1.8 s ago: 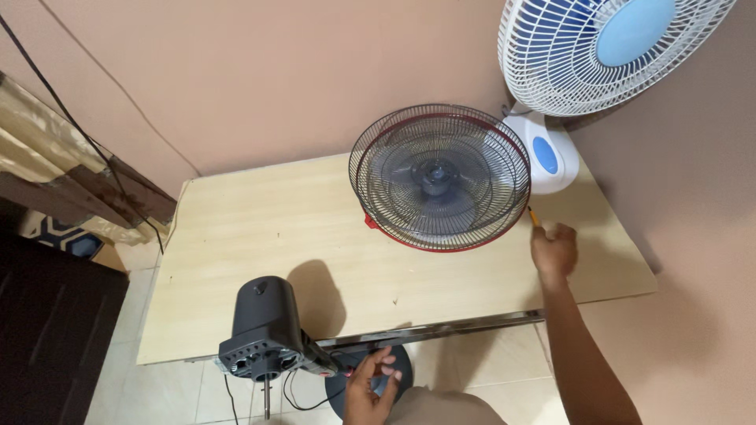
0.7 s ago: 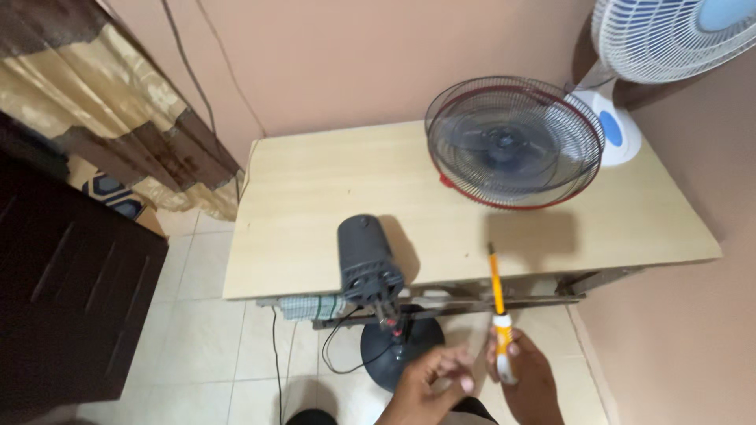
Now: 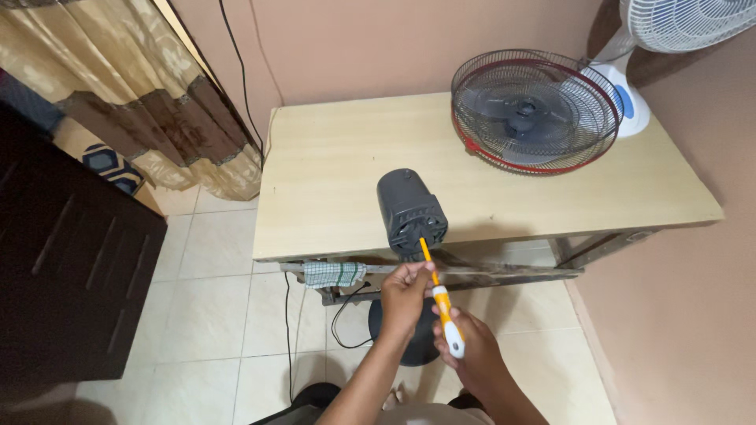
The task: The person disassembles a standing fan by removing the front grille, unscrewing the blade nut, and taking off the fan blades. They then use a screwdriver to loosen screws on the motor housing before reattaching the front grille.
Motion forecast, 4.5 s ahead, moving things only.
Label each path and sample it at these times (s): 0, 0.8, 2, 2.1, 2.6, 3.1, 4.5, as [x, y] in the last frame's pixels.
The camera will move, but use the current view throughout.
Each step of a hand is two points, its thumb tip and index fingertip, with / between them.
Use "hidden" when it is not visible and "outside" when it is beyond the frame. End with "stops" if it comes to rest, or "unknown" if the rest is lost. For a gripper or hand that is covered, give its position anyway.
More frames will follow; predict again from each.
yellow and white screwdriver: [439, 292] [440, 280] [448, 275] stops
left hand: [428, 268]/[431, 266] [428, 253]/[431, 261] [445, 271]/[454, 265] [449, 269]/[452, 268] [453, 280]/[457, 272] stops
right hand: [456, 312]/[438, 313] [461, 291]/[435, 296] [460, 316]/[474, 293] [456, 323]/[475, 293] [464, 325]/[480, 299] [466, 317]/[475, 304] [456, 320]/[476, 302]

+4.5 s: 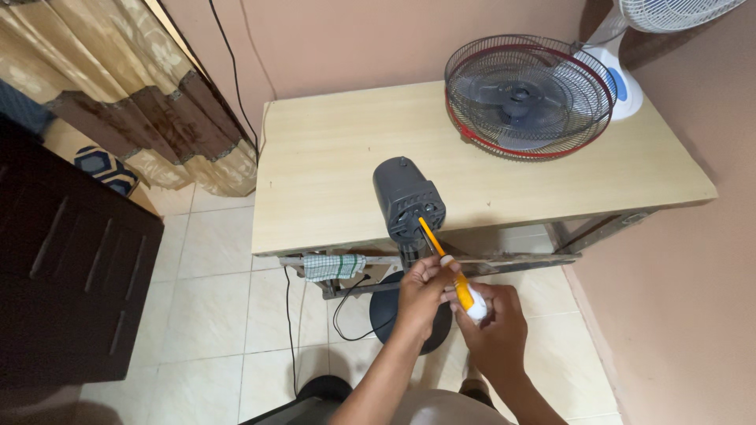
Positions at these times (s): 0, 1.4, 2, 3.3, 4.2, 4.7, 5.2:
yellow and white screwdriver: [448, 262] [447, 264] [452, 271] [516, 318] [557, 333] [623, 359] [566, 338]
small metal screw: hidden hidden [417, 226] [434, 263] hidden hidden [464, 210]
left hand: [450, 269]/[449, 258] [441, 267]/[438, 255] [418, 231]/[414, 212] [438, 272]/[435, 253] [461, 250]/[456, 251] [461, 208]/[458, 208] [463, 235]/[450, 227]
right hand: [455, 305]/[474, 287] [461, 296]/[465, 283] [467, 303]/[470, 292] [544, 354]/[520, 340] [589, 363]/[563, 351] [635, 373]/[605, 356] [595, 363]/[570, 352]

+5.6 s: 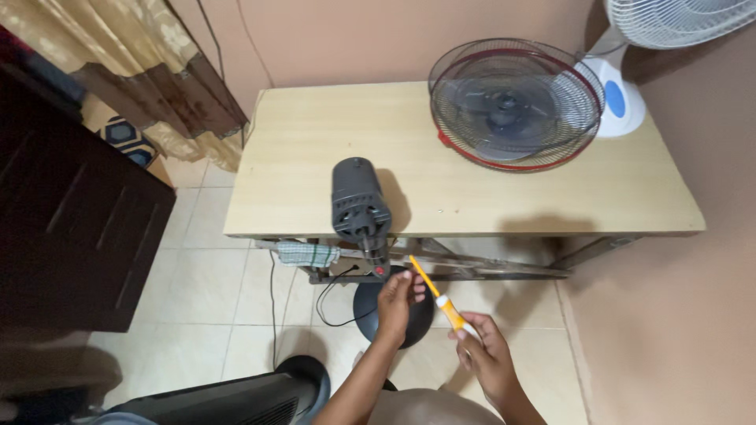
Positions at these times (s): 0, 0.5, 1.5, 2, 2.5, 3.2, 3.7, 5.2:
yellow and white screwdriver: [442, 300] [411, 270] [397, 271] [397, 271] [396, 269] [380, 272] [377, 271] [496, 358]
left hand: [405, 275]/[415, 274] [373, 256]/[382, 250] [380, 252]/[385, 247] [381, 252]/[385, 247] [380, 251]/[386, 248] [370, 247]/[373, 240] [369, 247]/[373, 240] [441, 266]/[432, 255]
right hand: [462, 331]/[460, 316] [417, 298]/[427, 285] [404, 309]/[396, 299] [392, 304]/[406, 286] [388, 301]/[407, 279] [374, 302]/[386, 280] [373, 304]/[385, 275] [487, 392]/[484, 373]

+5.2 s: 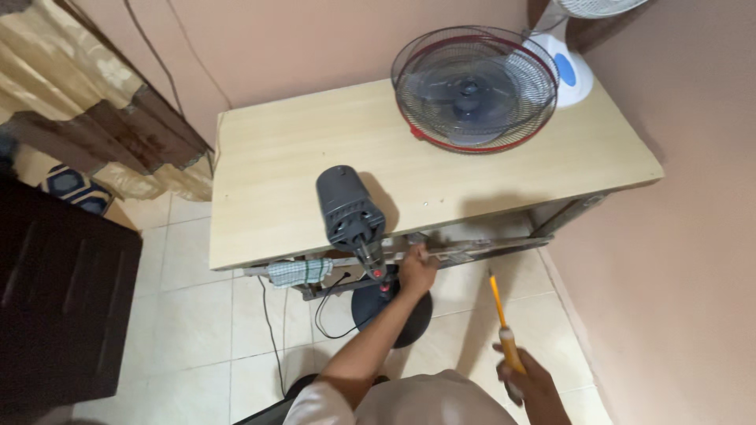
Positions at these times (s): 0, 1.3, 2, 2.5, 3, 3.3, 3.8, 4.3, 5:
yellow and white screwdriver: [506, 333] [519, 361] [474, 322] [449, 315] [404, 293] [393, 282] [387, 272] [385, 270] [382, 268]
small metal screw: [425, 202] hidden [443, 253] [401, 248] [367, 235] [364, 228] [356, 222] [355, 222] hidden
left hand: [435, 256]/[424, 247] [438, 206]/[441, 205] [436, 249]/[444, 248] [394, 249]/[402, 245] [361, 240]/[373, 235] [370, 246]/[378, 237] [374, 255]/[381, 248] [373, 255]/[381, 246] [382, 251]/[382, 250]
right hand: [505, 366]/[497, 350] [512, 394]/[508, 374] [479, 359]/[468, 339] [457, 353]/[445, 330] [417, 325]/[410, 318] [408, 308]/[401, 305] [395, 295]/[391, 297] [393, 294]/[389, 294] [385, 315]/[397, 301]

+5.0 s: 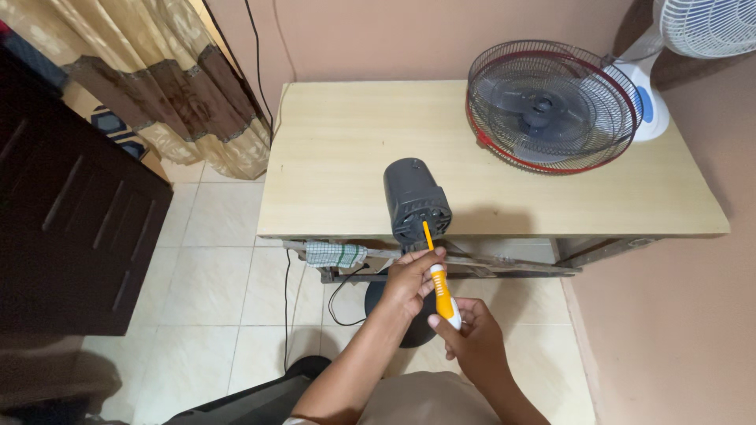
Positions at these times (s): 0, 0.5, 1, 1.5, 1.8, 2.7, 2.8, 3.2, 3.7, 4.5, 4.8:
left hand: [439, 252]/[437, 252] [439, 274]/[442, 269] [434, 273]/[450, 267] [441, 267]/[450, 266] [439, 274]/[444, 267] [435, 276]/[437, 270] [437, 275]/[436, 271] [429, 270]/[439, 268] [439, 266]/[439, 268] [433, 271]/[439, 266] [435, 270]/[436, 272]
right hand: [436, 317]/[447, 304] [461, 303]/[436, 312] [476, 301]/[440, 313] [459, 311]/[446, 314] [463, 304]/[449, 308] [460, 302]/[442, 310] [442, 312]/[444, 303] [461, 300]/[437, 307] [445, 307]/[445, 298] [447, 272]/[436, 292] [446, 276]/[434, 293]

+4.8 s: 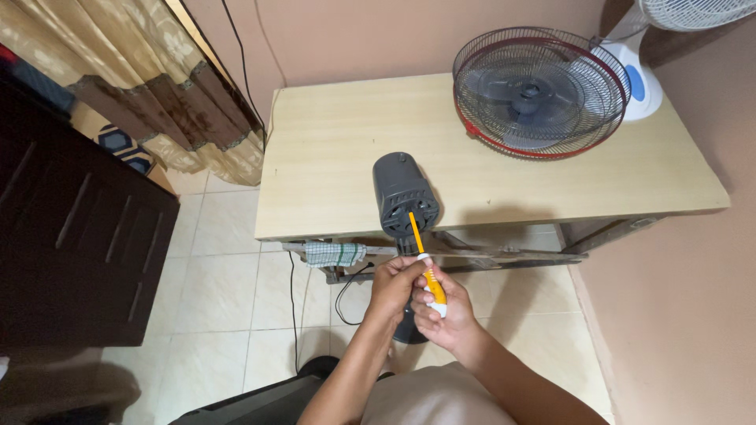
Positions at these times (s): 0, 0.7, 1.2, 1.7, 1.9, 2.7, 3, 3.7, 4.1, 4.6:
yellow and white screwdriver: [424, 259] [428, 290] [548, 234] [603, 186] [602, 184] [617, 178] [611, 170] stops
dark gray wire fan grille: [539, 92] [539, 92] [539, 92] [539, 92] [539, 92] [538, 100] [530, 94] [543, 128] [475, 200] [431, 268]
left hand: [427, 262]/[429, 264] [408, 238]/[387, 230] [461, 246]/[447, 212] [513, 205]/[492, 195] [498, 167]/[473, 170] [488, 142]/[473, 145] [478, 158]/[463, 156] [436, 223]/[408, 189] [352, 297]/[331, 268] [320, 332]/[312, 312]
right hand: [438, 267]/[426, 284] [450, 289]/[430, 321] [546, 251]/[535, 249] [605, 202]/[614, 197] [609, 200]/[617, 191] [624, 195]/[653, 191] [633, 183]/[654, 179] [691, 115]/[645, 108] [604, 189]/[581, 189] [544, 257]/[530, 253]

